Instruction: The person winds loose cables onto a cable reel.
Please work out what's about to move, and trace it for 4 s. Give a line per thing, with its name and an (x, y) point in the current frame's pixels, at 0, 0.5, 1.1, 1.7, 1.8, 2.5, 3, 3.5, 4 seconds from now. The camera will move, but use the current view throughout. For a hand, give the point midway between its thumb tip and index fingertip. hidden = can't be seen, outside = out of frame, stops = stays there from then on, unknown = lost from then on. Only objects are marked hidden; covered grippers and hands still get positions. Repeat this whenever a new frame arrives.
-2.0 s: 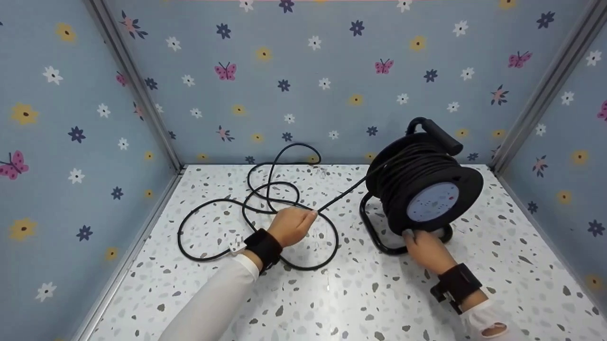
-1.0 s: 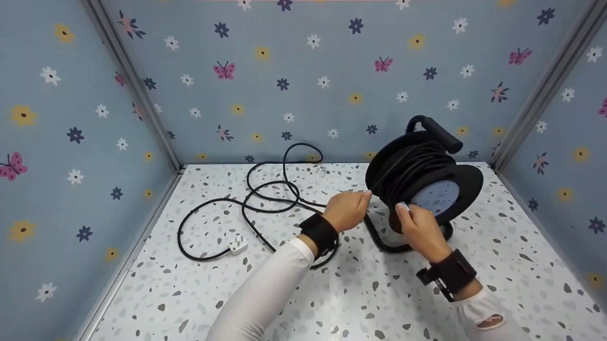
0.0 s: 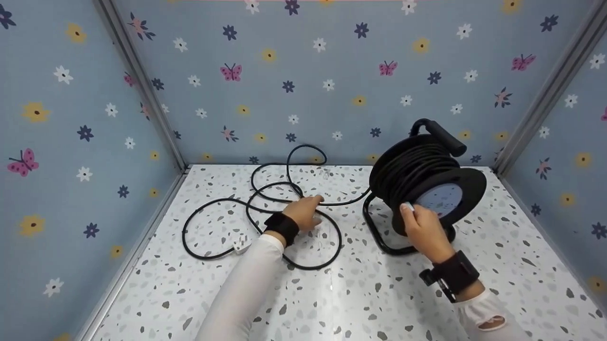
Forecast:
black cable with white plug: (278, 201) (276, 200) (271, 199) (267, 216) (266, 217) (278, 212) (264, 210) (271, 210) (276, 210)
left hand: (316, 207) (303, 201) (250, 165) (250, 222) (250, 221) (261, 213) (278, 215) (302, 218) (322, 213)
right hand: (399, 209) (399, 210) (397, 214) (397, 213) (398, 212) (405, 202) (431, 183) (453, 177) (469, 180)

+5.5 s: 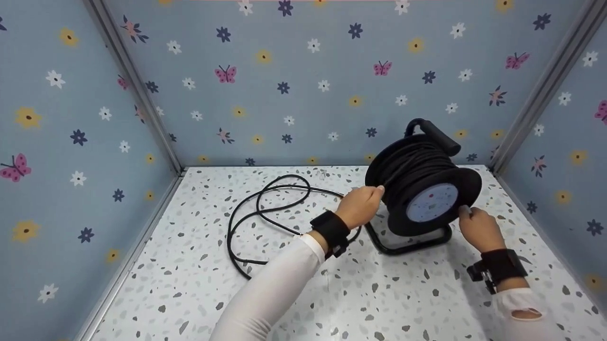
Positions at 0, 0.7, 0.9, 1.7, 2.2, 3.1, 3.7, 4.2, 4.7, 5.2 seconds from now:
black cable with white plug: (281, 207) (283, 208) (282, 208) (280, 208) (282, 207) (291, 217) (288, 206) (287, 207) stops
left hand: (369, 192) (323, 232) (293, 239) (227, 186) (234, 217) (271, 229) (302, 223) (329, 214) (354, 211) (326, 219)
right hand: (457, 209) (452, 214) (450, 216) (446, 218) (441, 221) (405, 227) (393, 229) (391, 214) (405, 199) (409, 196)

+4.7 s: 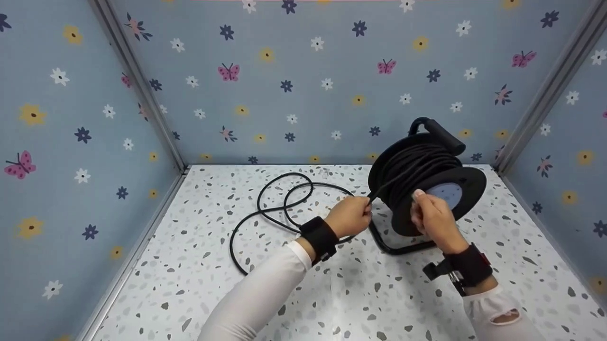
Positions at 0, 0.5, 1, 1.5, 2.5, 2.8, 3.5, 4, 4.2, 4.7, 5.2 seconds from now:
black cable with white plug: (286, 207) (286, 209) (294, 204) (286, 204) (293, 224) (296, 231) (291, 215) (285, 219) stops
left hand: (357, 210) (328, 218) (281, 194) (253, 194) (275, 235) (286, 238) (314, 230) (336, 218) (349, 213) (375, 203) (383, 197)
right hand: (409, 198) (412, 195) (414, 193) (414, 195) (438, 180) (449, 177) (471, 183) (471, 196) (465, 204) (447, 219) (437, 226)

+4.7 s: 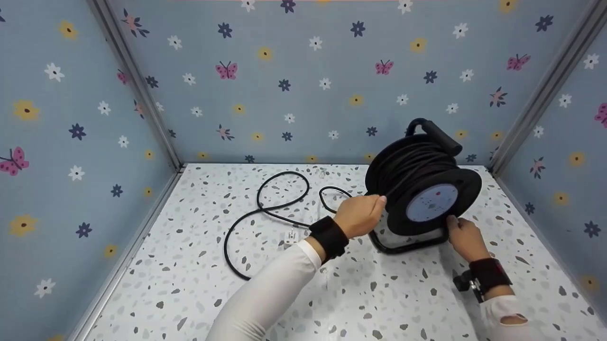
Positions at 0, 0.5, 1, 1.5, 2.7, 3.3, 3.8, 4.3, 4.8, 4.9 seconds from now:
black cable with white plug: (285, 219) (284, 219) (277, 212) (295, 200) (280, 209) (267, 208) (282, 215) (297, 210) (256, 227) (253, 228)
left hand: (372, 202) (380, 196) (343, 197) (280, 170) (250, 194) (243, 210) (263, 218) (282, 210) (312, 202) (318, 202)
right hand: (443, 219) (432, 225) (428, 226) (427, 226) (427, 226) (420, 229) (400, 228) (393, 229) (391, 212) (394, 209)

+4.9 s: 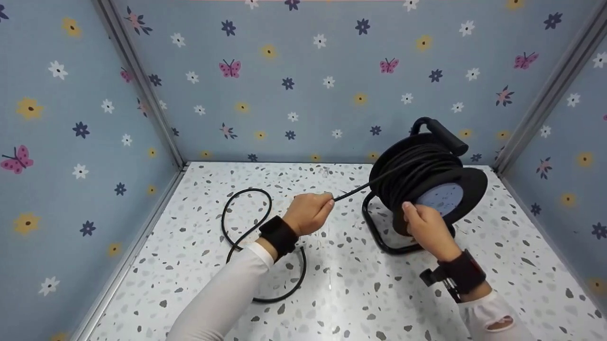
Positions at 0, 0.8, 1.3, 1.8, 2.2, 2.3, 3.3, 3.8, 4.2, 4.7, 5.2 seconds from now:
black cable with white plug: (256, 227) (249, 234) (252, 249) (303, 232) (310, 207) (304, 200) (279, 196) (306, 210) (319, 207) (275, 221) (290, 222)
left hand: (321, 201) (366, 191) (376, 187) (329, 189) (301, 212) (297, 203) (261, 190) (287, 205) (303, 205) (330, 207) (359, 202)
right hand: (398, 208) (435, 181) (447, 177) (448, 177) (450, 177) (450, 178) (461, 177) (473, 184) (473, 195) (458, 211) (437, 222)

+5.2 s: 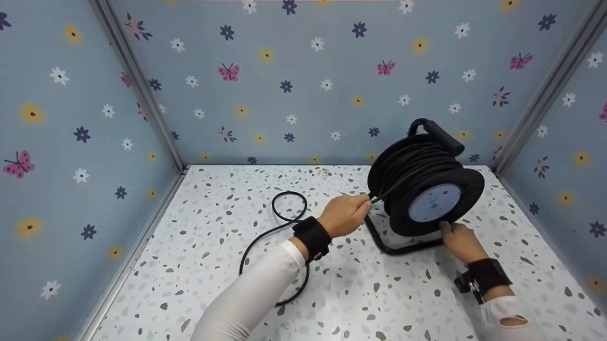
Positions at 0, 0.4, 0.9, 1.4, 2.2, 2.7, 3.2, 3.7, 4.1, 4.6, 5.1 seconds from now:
black cable with white plug: (289, 224) (295, 227) (321, 222) (280, 212) (255, 197) (274, 196) (269, 238) (278, 259) (325, 279) (323, 253) (326, 257)
left hand: (357, 203) (375, 202) (318, 218) (275, 175) (244, 191) (261, 195) (289, 200) (323, 198) (341, 197) (355, 200) (338, 238)
right hand: (436, 222) (420, 228) (415, 224) (415, 225) (410, 225) (397, 231) (391, 219) (412, 194) (433, 182) (446, 177) (451, 177)

